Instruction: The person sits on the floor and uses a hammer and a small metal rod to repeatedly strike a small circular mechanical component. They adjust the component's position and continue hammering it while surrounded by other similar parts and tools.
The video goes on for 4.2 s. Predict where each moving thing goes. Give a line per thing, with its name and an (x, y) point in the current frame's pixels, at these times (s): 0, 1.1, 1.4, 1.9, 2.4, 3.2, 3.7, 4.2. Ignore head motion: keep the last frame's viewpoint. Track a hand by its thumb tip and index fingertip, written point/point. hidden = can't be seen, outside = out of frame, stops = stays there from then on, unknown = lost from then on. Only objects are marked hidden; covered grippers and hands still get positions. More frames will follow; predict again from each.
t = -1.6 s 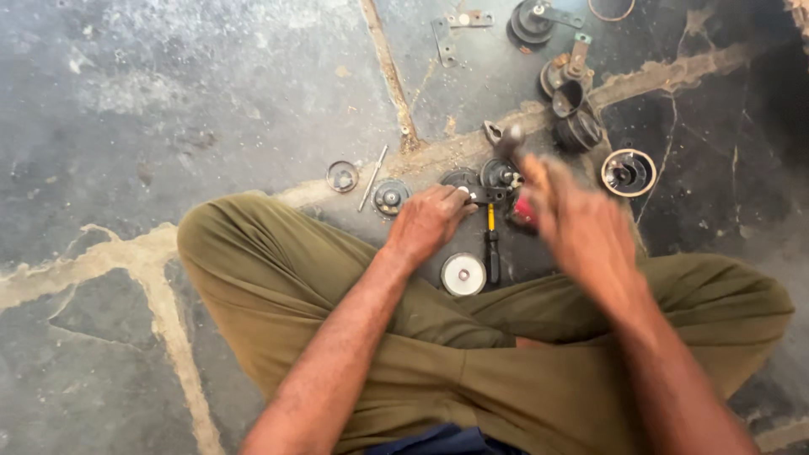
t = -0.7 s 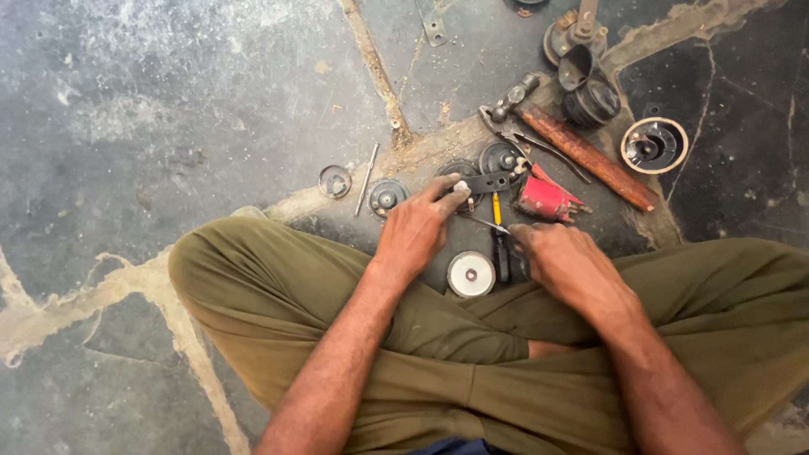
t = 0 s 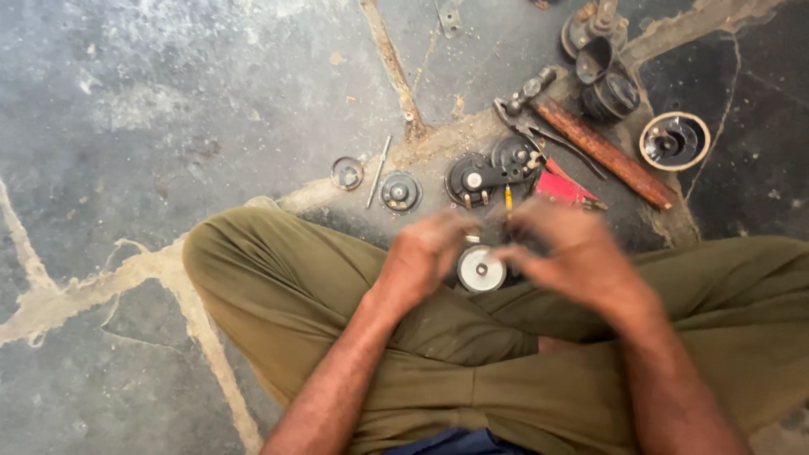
ball-peen hammer with wooden handle: (592, 143) (592, 143) (591, 135) (582, 108) (526, 229) (523, 215) (584, 207) (523, 203)
thin dark metal punch rod: (475, 236) (453, 179) (467, 180) (478, 187) hidden hidden (474, 175) hidden
left hand: (458, 235)/(475, 218) (467, 188)/(468, 177) (470, 194)/(464, 184) (478, 200)/(471, 187) (463, 202)/(459, 195) (471, 192)/(466, 181) (472, 194)/(463, 187) (475, 187)/(462, 184)
right hand: (501, 256)/(503, 219) (573, 173)/(598, 149) (574, 159)/(603, 124) (577, 144)/(600, 104) (531, 268)/(531, 202) (532, 247)/(536, 178) (539, 236)/(562, 162) (519, 239)/(530, 157)

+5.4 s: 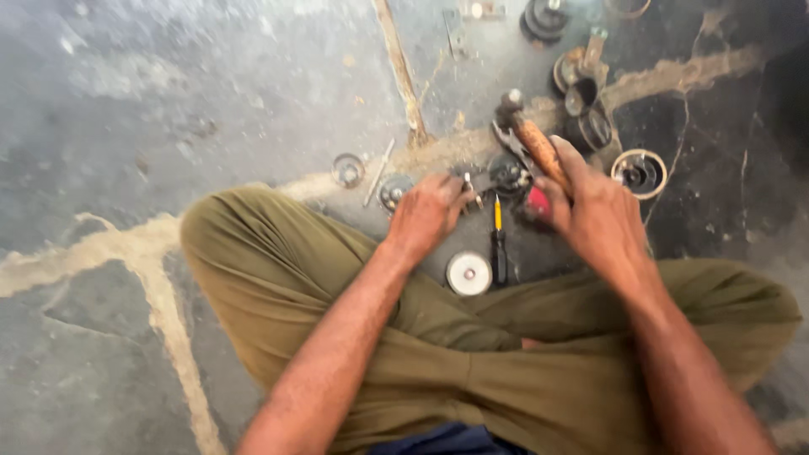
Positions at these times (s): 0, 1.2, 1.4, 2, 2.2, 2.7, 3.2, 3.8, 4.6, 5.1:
ball-peen hammer with wooden handle: (546, 157) (567, 172) stops
round black horn body with flat bracket: (465, 188) (450, 198) (450, 197) (453, 195) (455, 193) (455, 204) (470, 196) (460, 195) (464, 188) (465, 185)
thin dark metal punch rod: (468, 182) (495, 231) (492, 230) (485, 228) (475, 233) (521, 223) (549, 212) (545, 198) (535, 176) (526, 197)
left hand: (471, 198)/(459, 194) (460, 167)/(453, 151) (461, 168)/(452, 152) (460, 174)/(444, 136) (455, 180)/(438, 156) (468, 181)/(450, 166) (466, 173)/(456, 150) (466, 212)/(439, 167) (459, 209)/(448, 165) (452, 197)/(448, 155)
right hand: (546, 188)/(560, 142) (529, 258)/(534, 253) (539, 264)/(537, 253) (496, 255)/(498, 244) (478, 280)/(471, 263) (527, 233)/(531, 226) (552, 212)/(558, 207) (548, 203)/(558, 193) (558, 198)/(565, 186) (532, 209)/(539, 197)

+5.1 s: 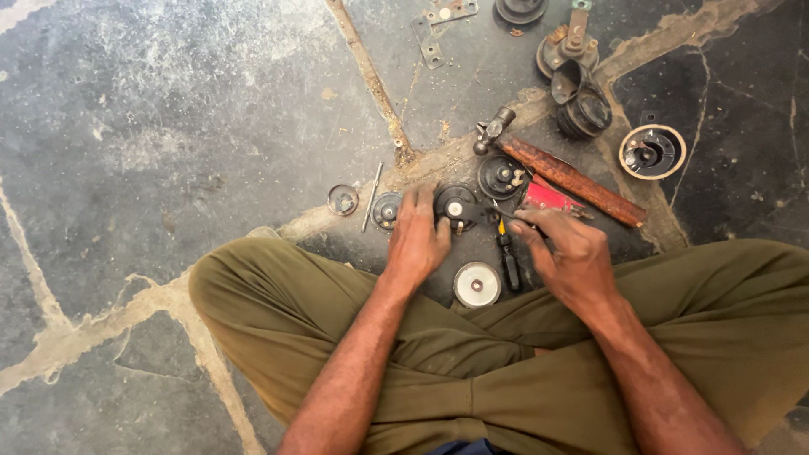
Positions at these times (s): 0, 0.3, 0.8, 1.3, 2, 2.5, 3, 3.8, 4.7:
ball-peen hammer with wooden handle: (565, 176) (565, 176) (565, 176) (565, 176) (565, 176) (565, 176) (554, 167) (592, 154) (569, 249)
round black horn body with flat bracket: (455, 209) (463, 211) (467, 219) (464, 221) (458, 228) (452, 223) stops
thin dark metal punch rod: (511, 216) (502, 237) (505, 225) (497, 240) (487, 239) (489, 236) (489, 228) (490, 227) (492, 218)
left hand: (446, 221)/(434, 181) (465, 224)/(451, 185) (477, 226)/(446, 201) (474, 225)/(446, 201) (469, 222)/(451, 206) (484, 248)/(485, 224) (485, 238)/(484, 224) stops
right hand: (518, 228)/(524, 215) (513, 230)/(516, 224) (533, 223)/(542, 215) (509, 241)/(519, 235) (501, 243)/(508, 235) (487, 237)/(497, 231) (534, 178)/(546, 152) (571, 188)/(584, 153) (562, 290)/(563, 221)

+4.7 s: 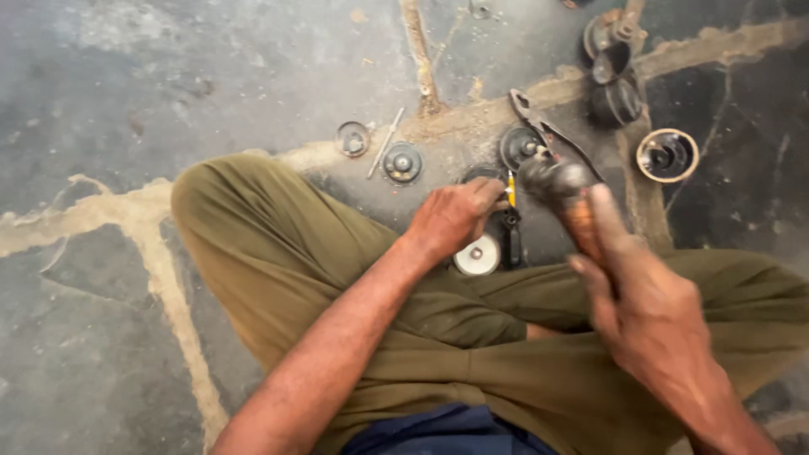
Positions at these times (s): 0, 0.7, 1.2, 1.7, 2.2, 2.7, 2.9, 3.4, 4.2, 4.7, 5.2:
ball-peen hammer with wooden handle: (585, 234) (647, 248) (620, 252) (612, 259) (634, 272) (611, 268) (601, 265) (607, 265) (607, 273) (554, 231) (554, 235)
round black horn body with flat bracket: (485, 185) (485, 185) (485, 185) (485, 185) (503, 185) (490, 180) (483, 176) (486, 173) (479, 179) (468, 179) (468, 179)
thin dark metal punch rod: (506, 192) (509, 204) (513, 208) (514, 213) (477, 181) (486, 193) (491, 198) (517, 179) (501, 193) (503, 201) (497, 199)
left hand: (494, 208)/(495, 196) (506, 217)/(496, 207) (500, 210)/(502, 201) (496, 217)/(504, 208) (490, 191)/(484, 182) (488, 203)/(483, 195) (492, 205)/(493, 195) (505, 189)/(509, 177) (487, 201)/(492, 191) (487, 204)/(498, 191) (478, 204)/(492, 185)
right hand: (583, 271)/(610, 201) (626, 265)/(676, 197) (607, 277)/(645, 209) (598, 279)/(638, 214) (620, 290)/(662, 226) (600, 290)/(636, 228) (588, 287)/(622, 223) (596, 288)/(630, 225) (593, 293)/(631, 232) (563, 262)/(566, 197) (552, 263)/(557, 194)

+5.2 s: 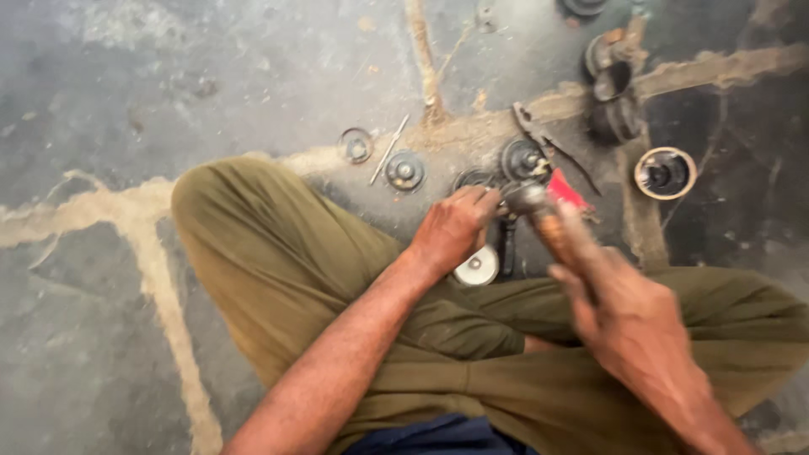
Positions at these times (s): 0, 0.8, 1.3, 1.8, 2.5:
ball-peen hammer with wooden handle: (560, 243) (574, 220) (627, 235) (635, 142) (609, 177)
thin dark metal punch rod: (501, 203) (501, 176) (490, 175) (437, 175) hidden
left hand: (481, 208)/(496, 190) (488, 201)/(488, 191) (503, 186)/(492, 178) (451, 169)/(437, 172) (500, 202)/(488, 179)
right hand: (558, 271)/(568, 203) (568, 259)/(590, 192) (619, 237)/(625, 198) (610, 151)/(648, 114) (583, 166)/(620, 127)

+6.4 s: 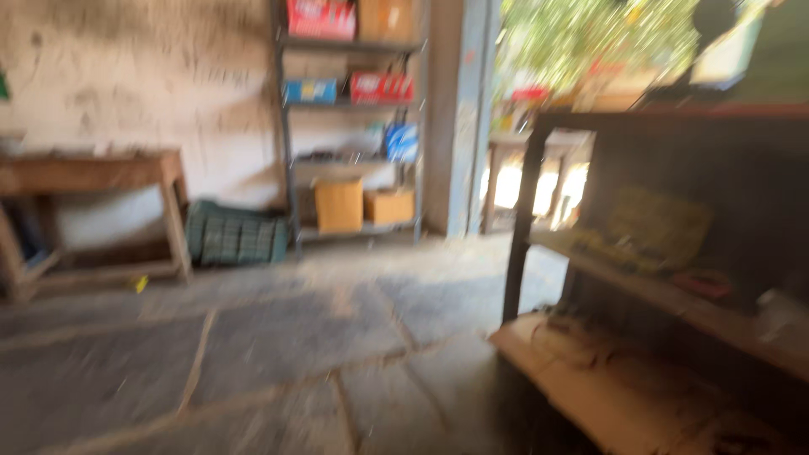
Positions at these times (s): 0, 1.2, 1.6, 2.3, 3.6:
left hand: (377, 371)/(395, 381) outside outside outside outside
right hand: (478, 447)/(485, 425) outside outside outside outside

